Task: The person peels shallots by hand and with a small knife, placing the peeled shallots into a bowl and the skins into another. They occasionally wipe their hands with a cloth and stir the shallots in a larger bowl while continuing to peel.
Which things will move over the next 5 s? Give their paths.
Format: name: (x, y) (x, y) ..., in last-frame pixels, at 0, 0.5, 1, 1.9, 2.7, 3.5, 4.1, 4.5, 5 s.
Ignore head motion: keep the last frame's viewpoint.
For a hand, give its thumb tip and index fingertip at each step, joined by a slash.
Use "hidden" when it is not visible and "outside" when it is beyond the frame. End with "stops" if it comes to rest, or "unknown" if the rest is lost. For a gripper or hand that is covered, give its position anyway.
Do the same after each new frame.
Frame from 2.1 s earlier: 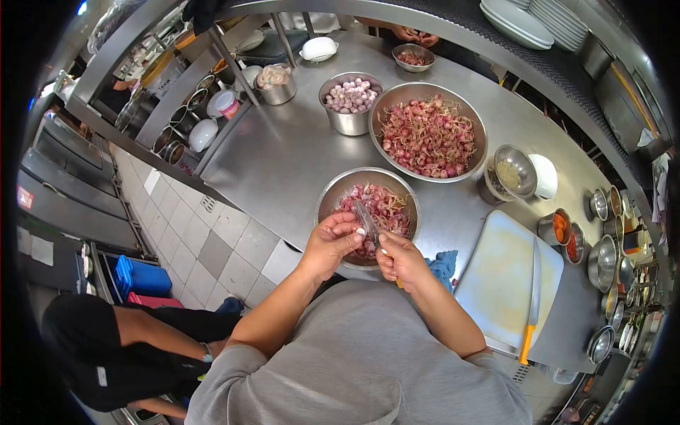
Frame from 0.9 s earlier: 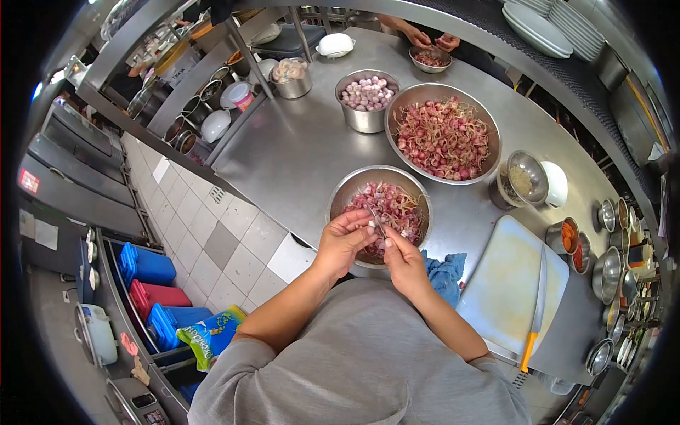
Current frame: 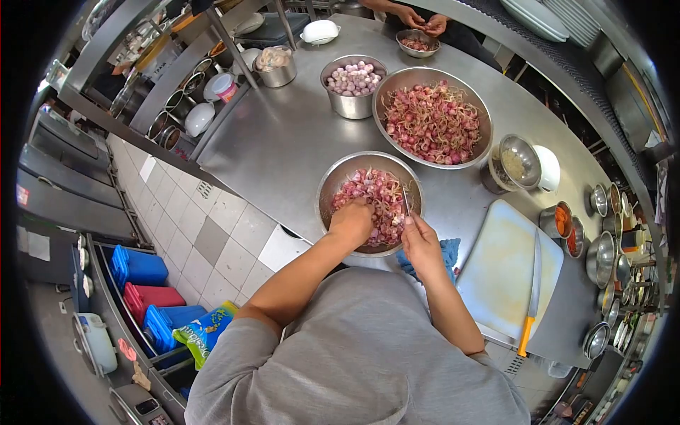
small paring knife: (407, 207) (410, 210) (386, 209) (379, 215) (379, 211) (385, 236) (380, 237) (365, 237) (370, 235)
left hand: (369, 218)/(369, 213) (372, 210)/(371, 204) (380, 219)/(379, 200) (368, 211)/(370, 195) (366, 212)/(370, 196) (362, 216)/(362, 208) (347, 75)/(350, 64) (443, 161)/(454, 156) (415, 153)/(419, 151)
right hand: (409, 216)/(399, 218) (408, 219)/(404, 204) (396, 230)/(396, 206) (389, 231)/(392, 201) (385, 230)/(381, 211) (389, 249)/(397, 230) (369, 255)/(391, 242) (352, 255)/(376, 245) (360, 252)/(383, 243)

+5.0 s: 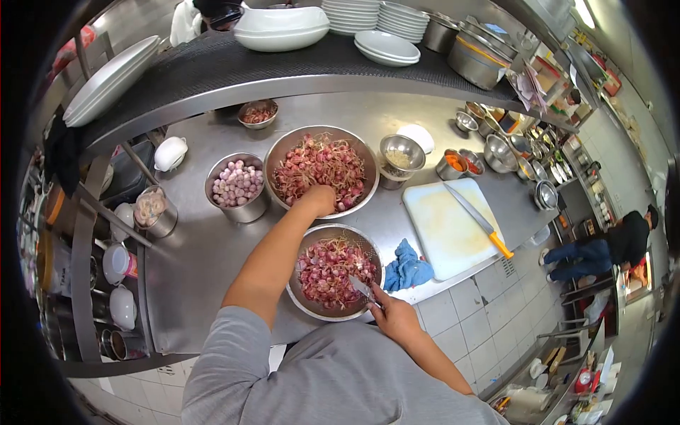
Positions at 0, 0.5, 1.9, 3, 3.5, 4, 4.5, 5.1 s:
small paring knife: (363, 290) (364, 291) hidden (446, 254) (437, 249) stops
blue cloth: (407, 268) (407, 268) (407, 268) (407, 273) (405, 265) (410, 266) (436, 254) (390, 251)
left hand: (330, 210)/(330, 206) (342, 206)/(345, 198) (359, 195)/(355, 190) (417, 264)/(413, 260) (415, 214)/(421, 215) (413, 258)/(415, 255) (438, 265)/(444, 253) (401, 251)/(393, 244)
right hand: (370, 306)/(376, 286) (371, 309)/(376, 286) (410, 288)/(435, 271) (425, 267)/(430, 270) (439, 263)/(434, 256) (438, 272)/(456, 253) (437, 275)/(453, 252) (445, 269)/(466, 239)

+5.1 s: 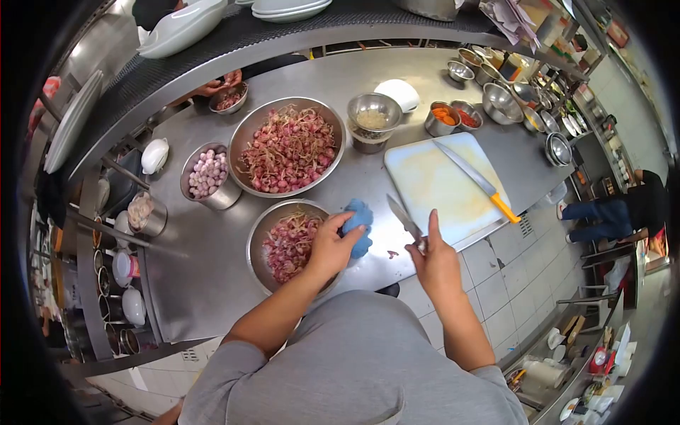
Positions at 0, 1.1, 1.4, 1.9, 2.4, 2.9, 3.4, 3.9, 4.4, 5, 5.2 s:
small paring knife: (407, 222) (450, 250) (442, 242) (450, 253) (460, 269) (462, 272) (463, 275) (459, 270) (441, 277) (377, 287) (358, 278)
blue cloth: (358, 225) (373, 209) stops
shallot: hidden hidden hidden hidden hidden hidden hidden hidden hidden (263, 212) (271, 244)
left hand: (361, 228)/(355, 220) (343, 150)/(341, 144) (321, 171)/(319, 163) (297, 152)/(300, 151) (313, 158)/(311, 156) (295, 176)/(289, 166) (293, 179)/(294, 171) (287, 166)/(284, 161) (282, 162)/(277, 158) (262, 215)/(262, 206) (270, 249)/(271, 241)
right hand: (415, 248)/(438, 211) (452, 273)/(479, 244) (445, 265)/(470, 234) (450, 274)/(470, 247) (457, 290)/(478, 268) (458, 295)/(469, 279) (460, 300)/(468, 284) (456, 296)/(465, 280) (438, 304)/(447, 286) (380, 308)/(389, 288) (358, 296)/(369, 274)

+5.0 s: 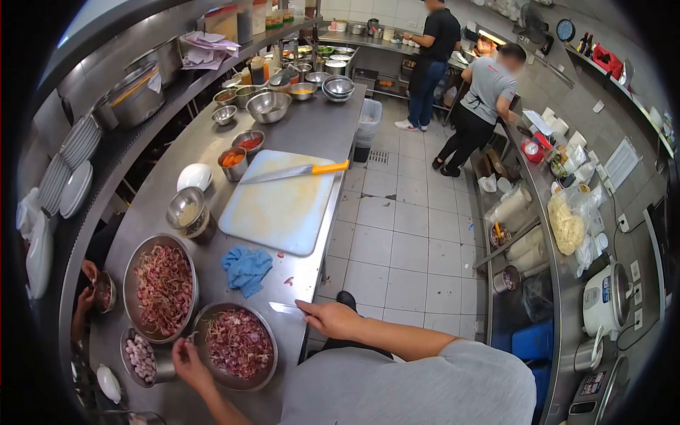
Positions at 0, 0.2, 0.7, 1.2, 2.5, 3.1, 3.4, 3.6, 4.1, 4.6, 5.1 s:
small paring knife: (290, 309) (271, 318) (253, 335) (259, 320) (225, 337) (227, 333) (232, 334) (240, 326) (253, 345) (232, 352) (233, 369)
shallot: (185, 342) (212, 358) (224, 361) (232, 353) (225, 355) (196, 372) (202, 362) (210, 355) (212, 366) (224, 358) (225, 372)
left hand: (186, 344)/(181, 339) (215, 361)/(210, 355) (231, 364)/(223, 356) (237, 357)/(231, 349) (232, 358)/(221, 350) (201, 374)/(194, 372) (204, 363)/(196, 360) (213, 355)/(206, 351) (214, 369)/(204, 364) (223, 367)/(219, 359) (226, 371)/(221, 361)
right hand: (308, 319)/(299, 302) (284, 328)/(274, 308) (272, 346)/(264, 330) (277, 330)/(268, 315) (245, 342)/(227, 328) (241, 338)/(232, 328) (246, 335)/(235, 325) (255, 330)/(245, 317) (269, 351)/(257, 336) (253, 359)/(240, 346) (250, 372)/(236, 362)

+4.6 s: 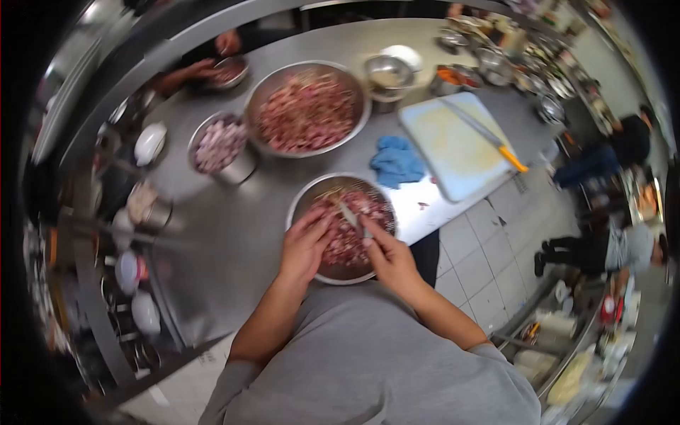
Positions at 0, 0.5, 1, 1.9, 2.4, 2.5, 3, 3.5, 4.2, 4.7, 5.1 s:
small paring knife: (352, 218) (335, 233) (358, 217) (329, 230) (329, 231) (329, 227) (331, 216) (350, 206) (336, 216) (356, 204) (344, 211)
shallot: (327, 215) (320, 227) (335, 226) (323, 217) (323, 223) (323, 221) (326, 216) (329, 211) (331, 216) (332, 213) (340, 219)
left hand: (319, 221)/(320, 211) (324, 228)/(325, 215) (333, 232)/(332, 218) (320, 225)/(320, 211) (325, 233)/(328, 221) (326, 232)/(329, 220) (329, 221)/(326, 208) (325, 216)/(327, 201) (331, 218)/(333, 208) (327, 216)/(333, 205) (334, 223)/(341, 211)
right hand: (367, 241)/(364, 220) (351, 250)/(346, 229) (363, 222)/(369, 198) (351, 247)/(340, 229) (349, 247)/(339, 225) (348, 244)/(339, 221) (340, 227)/(333, 214) (359, 212)/(348, 205) (352, 231)/(344, 215) (360, 221)/(355, 202) (356, 228)/(350, 209)

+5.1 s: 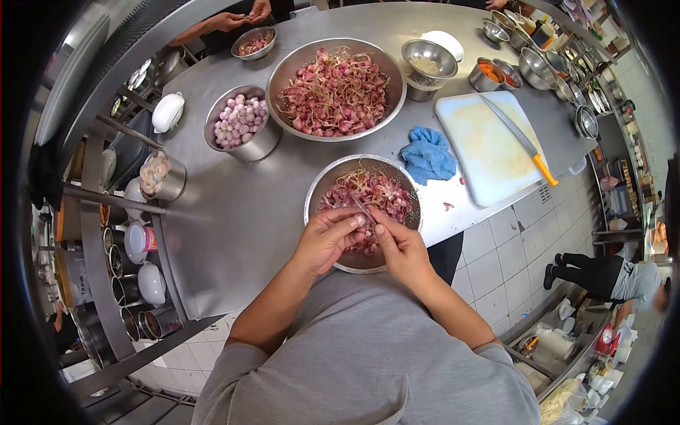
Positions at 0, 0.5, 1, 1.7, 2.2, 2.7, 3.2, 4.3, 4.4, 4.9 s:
left hand: (353, 223)/(362, 210) (356, 222)/(361, 210) (358, 222)/(360, 208) (352, 220)/(353, 212) (356, 219)/(356, 203) (356, 223)/(355, 199) (352, 222)/(354, 195) (360, 218)/(362, 194) stops

